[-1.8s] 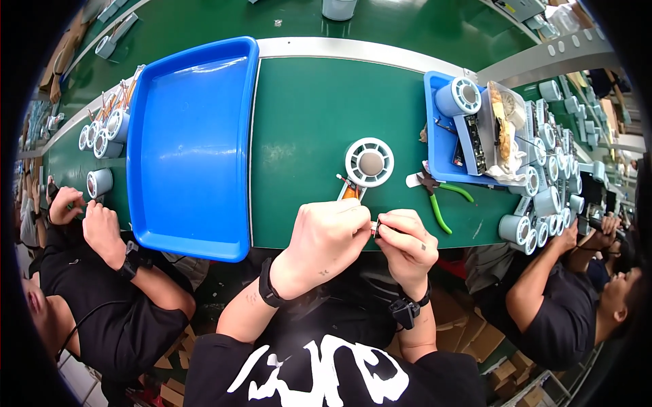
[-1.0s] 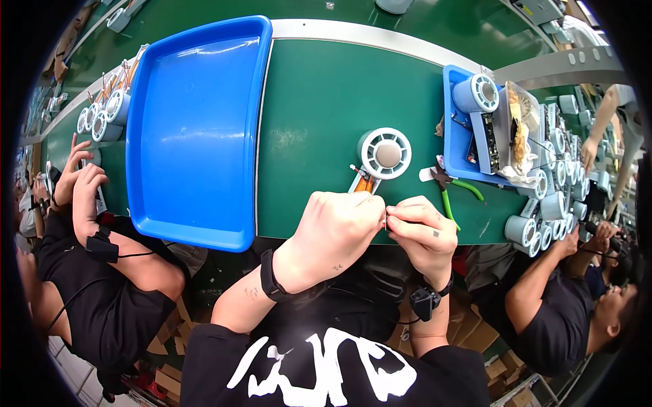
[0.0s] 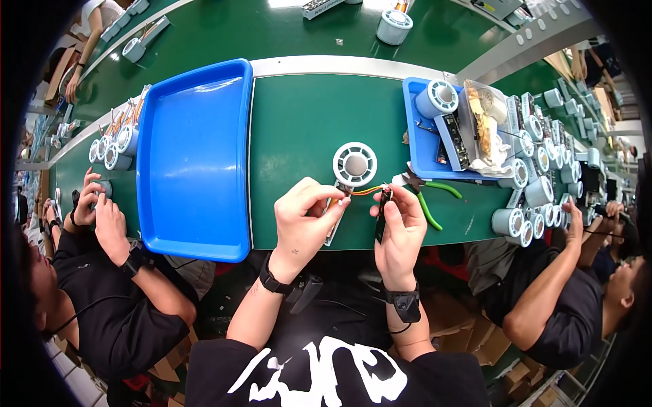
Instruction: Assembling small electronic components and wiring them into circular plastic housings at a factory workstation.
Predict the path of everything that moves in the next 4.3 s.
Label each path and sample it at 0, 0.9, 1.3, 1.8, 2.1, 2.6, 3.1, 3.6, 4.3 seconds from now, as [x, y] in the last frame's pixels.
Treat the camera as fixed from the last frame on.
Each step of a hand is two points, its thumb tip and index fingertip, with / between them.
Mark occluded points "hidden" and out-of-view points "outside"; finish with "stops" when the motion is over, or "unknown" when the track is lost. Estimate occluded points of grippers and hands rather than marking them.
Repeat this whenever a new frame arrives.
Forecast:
narrow black circuit board: [382, 215] [370, 219] [370, 219] [372, 212] [372, 213] [366, 213] [357, 191] stops
left hand: [341, 198]/[338, 190] [355, 210]/[355, 211] [355, 214]/[351, 216] [364, 209]/[356, 205] [361, 214]/[351, 208] [356, 217]/[345, 206] [346, 196]/[344, 181] [342, 190]/[344, 179] [339, 193]/[341, 186]
right hand: [386, 202]/[388, 184] [359, 229]/[370, 215] [360, 229]/[369, 213] [375, 221]/[374, 199] [374, 222]/[369, 203] [373, 220]/[366, 203] [359, 198]/[358, 184] [354, 191]/[358, 178] [355, 195]/[360, 184]

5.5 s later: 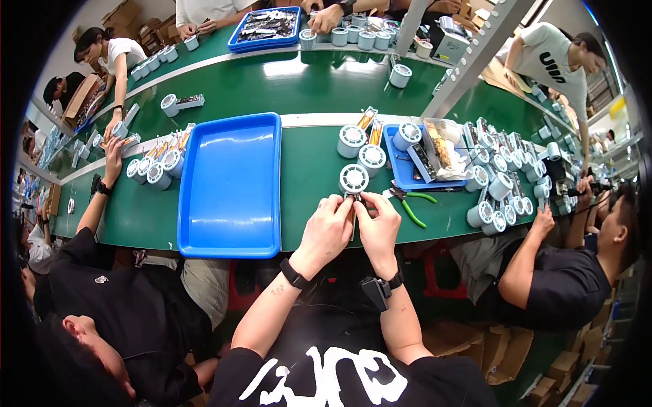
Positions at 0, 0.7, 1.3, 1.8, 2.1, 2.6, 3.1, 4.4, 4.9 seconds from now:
narrow black circuit board: [358, 201] [360, 200] [367, 207] [370, 209] [374, 203] [374, 208] [373, 216] hidden [363, 220]
left hand: [348, 218]/[349, 198] [347, 215]/[350, 196] [349, 225]/[353, 209] [350, 231]/[356, 216] [352, 230]/[357, 215] [353, 231]/[358, 217] [350, 231]/[356, 219] [348, 199]/[338, 169] [351, 199]/[335, 168]
right hand: [357, 201]/[362, 193] [357, 201]/[362, 192] [358, 203]/[362, 192] [358, 204]/[362, 193] [361, 204]/[364, 192] [361, 206]/[362, 196] [364, 213]/[365, 197] [357, 217]/[358, 201] [372, 234]/[370, 221]

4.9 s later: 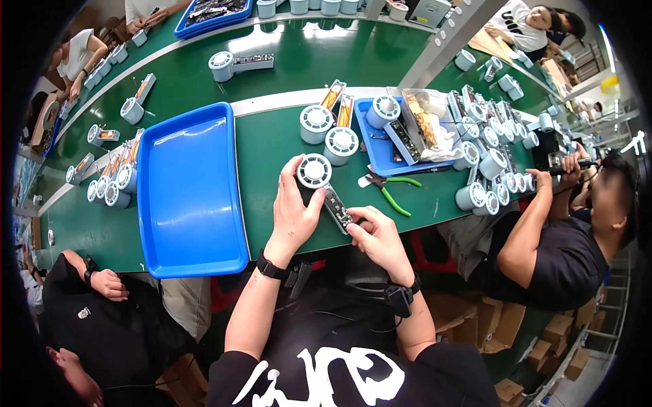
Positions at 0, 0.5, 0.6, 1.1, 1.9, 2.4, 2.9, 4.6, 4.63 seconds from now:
light blue fan housing with handle: [320, 182] [320, 184] [319, 183] [313, 148] [285, 53] [366, 51] stops
narrow black circuit board: [338, 211] [338, 212] [337, 211] [340, 174] [305, 53] [372, 54] stops
blue tray full of circuit boards: hidden hidden hidden [151, 400] [151, 400] [175, 203] [184, 196] [188, 193] [188, 193]
narrow black circuit board: hidden hidden hidden hidden hidden hidden [199, 200] [283, 262] [284, 258]
left hand: [321, 191]/[300, 158] [334, 199]/[299, 159] [333, 199]/[299, 158] [288, 273]/[288, 264] [276, 355]/[277, 349] [223, 279]/[167, 256] [209, 271]/[208, 268] [286, 266]/[290, 260] [288, 263]/[292, 258]
right hand: [349, 227]/[346, 212] [345, 227]/[345, 210] [341, 226]/[343, 206] [330, 183]/[338, 168] [321, 34]/[324, 17] [232, 229]/[221, 209] [221, 205]/[221, 197] [334, 186]/[305, 178] [339, 194]/[315, 182]

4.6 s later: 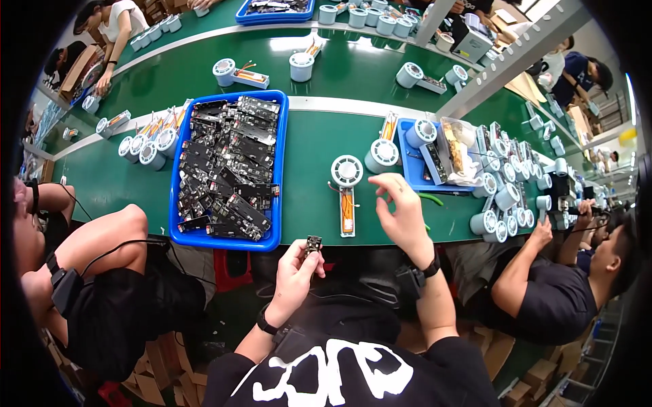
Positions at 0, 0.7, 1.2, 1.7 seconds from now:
narrow black circuit board: [313, 247] [322, 207] [322, 211] [322, 218]
left hand: [315, 252]/[319, 248] [322, 204]/[324, 195] [323, 207]/[328, 190] [320, 209]/[302, 190]
right hand: [374, 197]/[357, 182] [343, 199]/[345, 190] stops

